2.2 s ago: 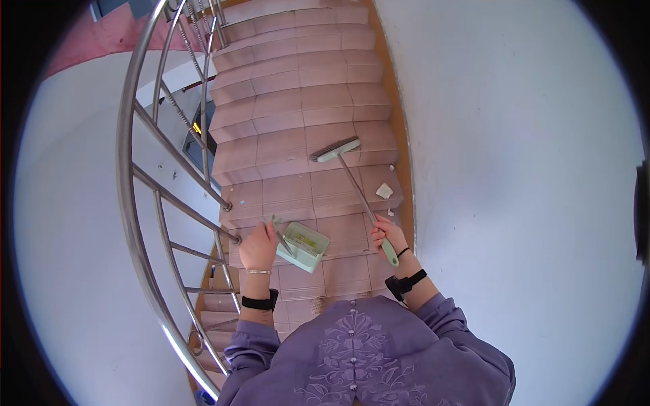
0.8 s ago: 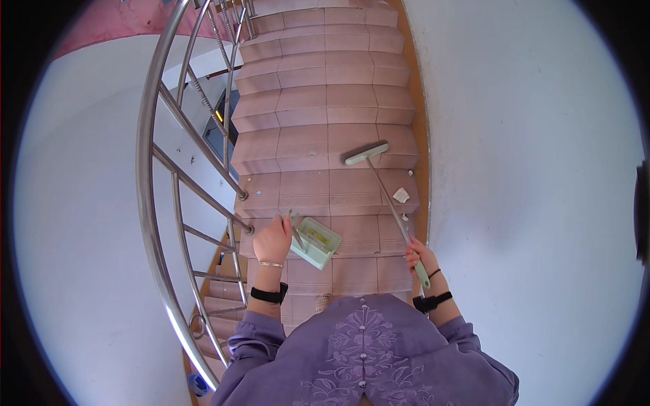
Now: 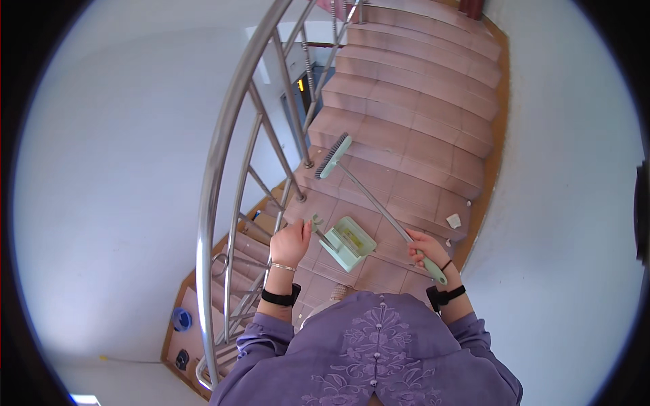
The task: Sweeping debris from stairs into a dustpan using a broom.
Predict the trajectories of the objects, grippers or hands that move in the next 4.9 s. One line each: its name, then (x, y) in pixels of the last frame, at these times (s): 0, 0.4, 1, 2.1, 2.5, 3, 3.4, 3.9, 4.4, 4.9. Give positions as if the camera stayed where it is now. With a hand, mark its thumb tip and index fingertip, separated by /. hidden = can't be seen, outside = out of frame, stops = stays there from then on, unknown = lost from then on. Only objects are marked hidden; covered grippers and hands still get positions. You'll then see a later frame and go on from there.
pale green broom with metal handle: (372, 198) (339, 197) (350, 195) (327, 162) (307, 153) (322, 171) (314, 151) (307, 155) (311, 155) (335, 165)
pale green long-handled dustpan: (347, 243) (324, 251) (325, 244) (309, 229) (301, 227) (301, 223) (303, 220) (304, 216) stops
left hand: (309, 223)/(300, 232) (288, 248)/(282, 258) (287, 239)/(281, 250) (297, 218)/(291, 228) (296, 221)/(290, 230) (295, 223)/(288, 232) (294, 226)/(287, 233) (291, 228)/(285, 233) (293, 225)/(287, 230) (292, 220)/(286, 226)
right hand: (409, 246)/(404, 230) (362, 220)/(360, 214) (378, 234)/(373, 226) (335, 169)/(331, 167) (312, 164)/(311, 159) (318, 190)/(326, 191) (315, 160)/(322, 163) (299, 172)/(306, 174) (314, 171)/(321, 172) (338, 185)/(346, 186)

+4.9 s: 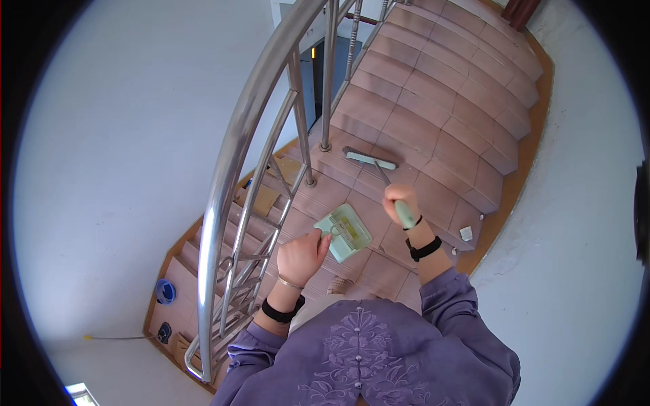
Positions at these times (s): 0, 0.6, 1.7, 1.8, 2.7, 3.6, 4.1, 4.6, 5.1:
pale green broom with metal handle: (384, 176) (353, 182) (374, 194) (372, 196) (389, 221) (387, 201) (404, 218) (392, 202) (405, 217)
pale green long-handled dustpan: (343, 232) (346, 240) (360, 251) (360, 251) (381, 254) stops
left hand: (327, 237)/(318, 242) (330, 237)/(320, 243) (330, 237)/(317, 244) (331, 236)/(317, 243) (331, 232)/(319, 240) (340, 232)/(327, 242) (341, 233)/(328, 243) (340, 236)/(327, 246) (345, 232)/(331, 243)
right hand: (383, 200)/(393, 204) (363, 207)/(375, 210) (386, 216)/(392, 218) (379, 219)/(386, 221) (396, 251)/(396, 251) (400, 225)/(401, 229) (416, 253)/(415, 251) (409, 227)/(409, 231) (419, 256)/(417, 249)

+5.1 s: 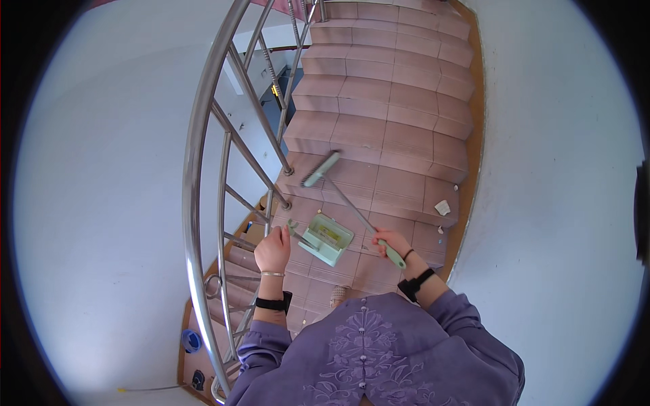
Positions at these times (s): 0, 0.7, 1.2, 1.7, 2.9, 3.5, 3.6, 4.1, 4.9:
pale green broom with metal handle: (349, 204) (365, 211) (349, 208) (354, 205) (346, 199) (384, 220) (384, 219) (358, 208) (328, 195)
right hand: (374, 235)/(372, 230) (390, 241)/(387, 235) (379, 231)/(377, 229) (381, 234)/(379, 230) (371, 228)/(369, 225) (412, 252)/(408, 246) (411, 253)/(407, 247) (381, 236)/(378, 231) (352, 218)/(352, 219)

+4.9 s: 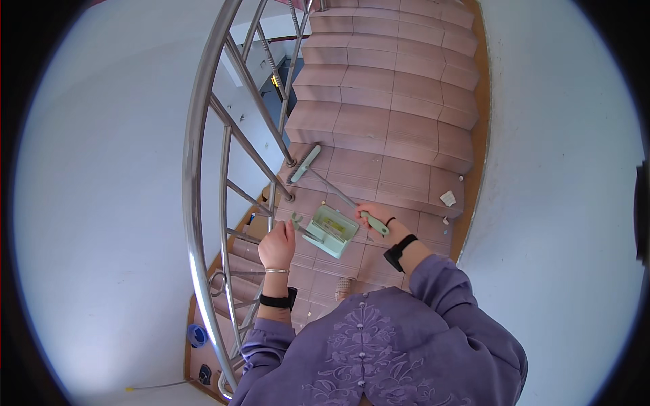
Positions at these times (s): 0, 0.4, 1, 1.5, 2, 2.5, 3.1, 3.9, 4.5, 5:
pale green broom with metal handle: (333, 188) (359, 201) (366, 200) (388, 215) (367, 203) (394, 214) (351, 193) (365, 202) (396, 208) (372, 206)
right hand: (358, 211)/(358, 211) (391, 228)/(387, 222) (398, 232)/(392, 228) (418, 247)/(415, 244) (395, 234)/(389, 228) (422, 247)/(418, 243) (375, 216)/(374, 218) (393, 234)/(388, 229) (426, 239)/(423, 240) (399, 236)/(395, 229)

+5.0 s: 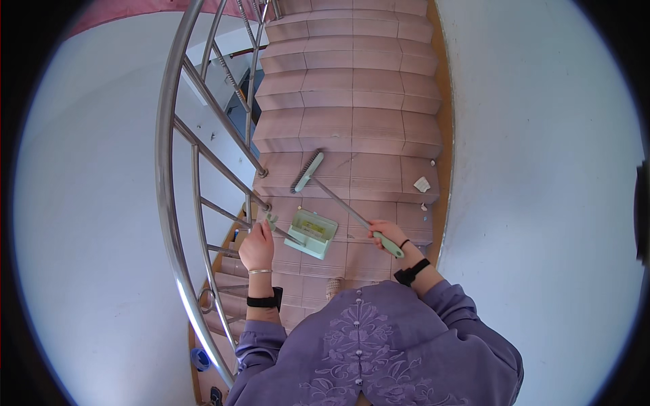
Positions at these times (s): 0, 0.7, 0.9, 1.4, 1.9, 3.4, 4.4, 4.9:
pale green broom with metal handle: (341, 203) (347, 201) (343, 204) (361, 206) (329, 204) (338, 213) (316, 231) (310, 245)
pale green long-handled dustpan: (312, 233) (309, 234) (311, 233) (307, 234) (305, 231) (306, 222) (303, 290) (283, 300)
left hand: (265, 222)/(262, 236) (265, 224)/(262, 237) (264, 222)/(261, 235) (264, 224)/(261, 237) (263, 225)/(261, 238) (266, 233)/(255, 233) (261, 296)/(253, 292) (265, 298)/(258, 295)
right hand: (372, 228)/(368, 222) (379, 231)/(375, 223) (371, 229)/(367, 224) (397, 237)/(391, 229) (362, 222)/(356, 220) (360, 247)/(357, 241) (336, 259)/(336, 257) (331, 275)/(332, 274)

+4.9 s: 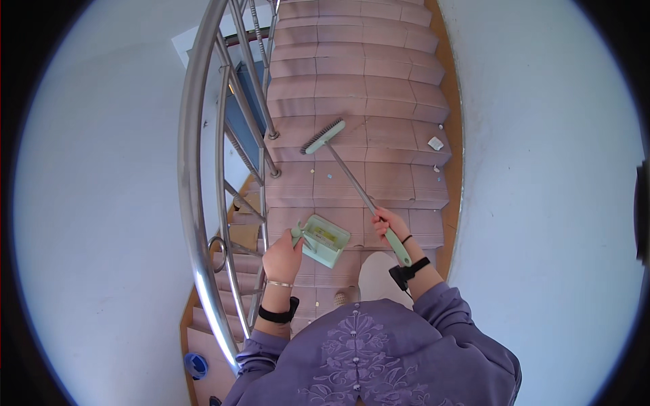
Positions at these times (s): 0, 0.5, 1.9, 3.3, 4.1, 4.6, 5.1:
pale green broom with metal handle: (350, 177) (350, 171) (346, 181) (336, 167) (382, 161) (390, 186) (393, 190)
pale green long-handled dustpan: (324, 240) (328, 243) (351, 239) (344, 238) (348, 233) stops
left hand: (301, 239)/(290, 238) (309, 239)/(297, 240) (325, 231)/(312, 232) (324, 232)/(312, 233) (325, 226)/(313, 227) stops
right hand: (376, 209)/(376, 209) (375, 194)/(376, 201) (376, 204)/(377, 208) (363, 187)/(365, 191) (405, 185)/(404, 190) (415, 223)/(411, 217) (417, 222)/(416, 224)

